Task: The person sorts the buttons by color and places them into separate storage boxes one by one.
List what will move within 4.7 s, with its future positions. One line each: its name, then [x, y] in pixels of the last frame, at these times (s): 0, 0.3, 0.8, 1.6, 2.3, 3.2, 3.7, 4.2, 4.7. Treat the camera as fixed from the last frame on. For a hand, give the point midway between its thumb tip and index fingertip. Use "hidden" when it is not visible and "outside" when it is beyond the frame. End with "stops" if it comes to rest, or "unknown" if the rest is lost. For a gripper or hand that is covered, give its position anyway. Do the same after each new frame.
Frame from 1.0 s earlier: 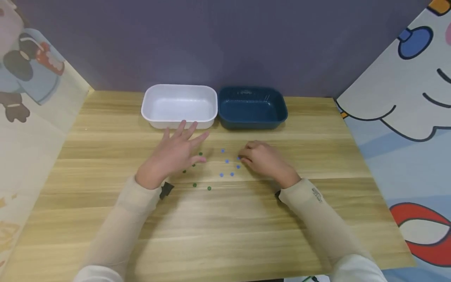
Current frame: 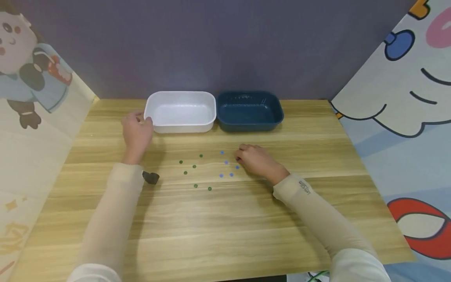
white plastic storage box: [180, 111] [180, 111] [179, 112] [177, 117] [179, 125] [179, 129] stops
small blue button: hidden hidden hidden hidden hidden hidden [232, 157] [213, 142] [207, 134]
left hand: [146, 114] [142, 114] [149, 116] [146, 121] [147, 128] [146, 134] [144, 130] [142, 128] [139, 130]
right hand: [241, 161] [240, 160] [241, 161] [240, 162] [240, 162] [240, 162] [233, 155] [216, 140] [210, 131]

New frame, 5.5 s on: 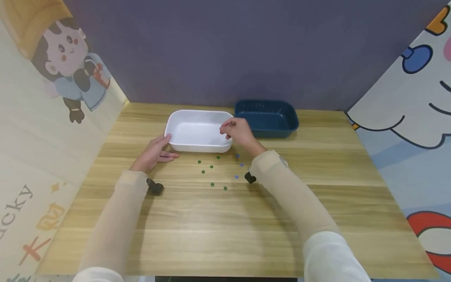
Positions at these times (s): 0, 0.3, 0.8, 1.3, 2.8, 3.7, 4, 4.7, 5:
small blue button: [221, 129] [221, 143] stops
small blue button: [237, 156] [237, 156] [237, 156] [237, 156] [239, 156] [241, 138] [237, 134] [226, 132] hidden
right hand: [222, 128] [225, 128] [239, 131] [242, 148] [240, 155] [242, 138] [238, 134] [228, 133] [231, 132]

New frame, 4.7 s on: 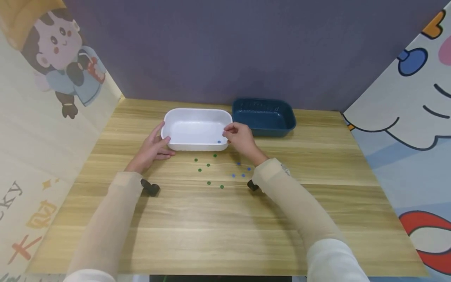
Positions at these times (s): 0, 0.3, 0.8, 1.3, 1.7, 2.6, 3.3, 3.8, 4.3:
small blue button: [239, 164] [239, 164] [239, 164] [239, 164] [239, 164] [239, 163] [241, 149] stops
right hand: [225, 131] [228, 130] [233, 135] [238, 149] [240, 164] [243, 163] [243, 149] stops

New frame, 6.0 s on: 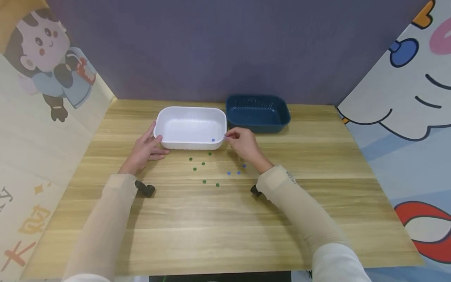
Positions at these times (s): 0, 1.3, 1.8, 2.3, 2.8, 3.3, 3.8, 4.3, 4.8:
small blue button: [225, 137] [213, 127] [208, 135] stops
right hand: [226, 138] [213, 128] [212, 127] [217, 130] [225, 137] [230, 165] [229, 175] stops

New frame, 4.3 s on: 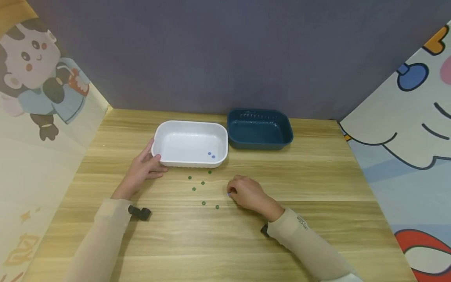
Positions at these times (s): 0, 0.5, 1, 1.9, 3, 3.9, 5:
small blue button: [229, 193] [229, 194] [229, 194] [228, 186] [228, 179] [225, 166] [217, 157]
right hand: [230, 196] [231, 197] [232, 197] [229, 187] [228, 180] [225, 168] [219, 157]

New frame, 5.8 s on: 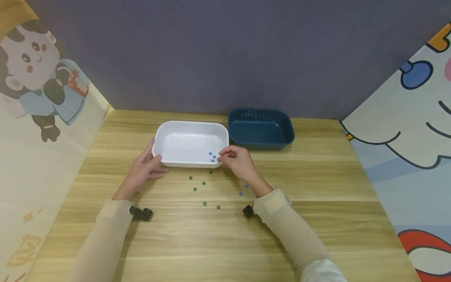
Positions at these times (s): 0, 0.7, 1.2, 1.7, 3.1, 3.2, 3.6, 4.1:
right hand: [221, 157] [233, 167] [242, 186] [243, 193] stops

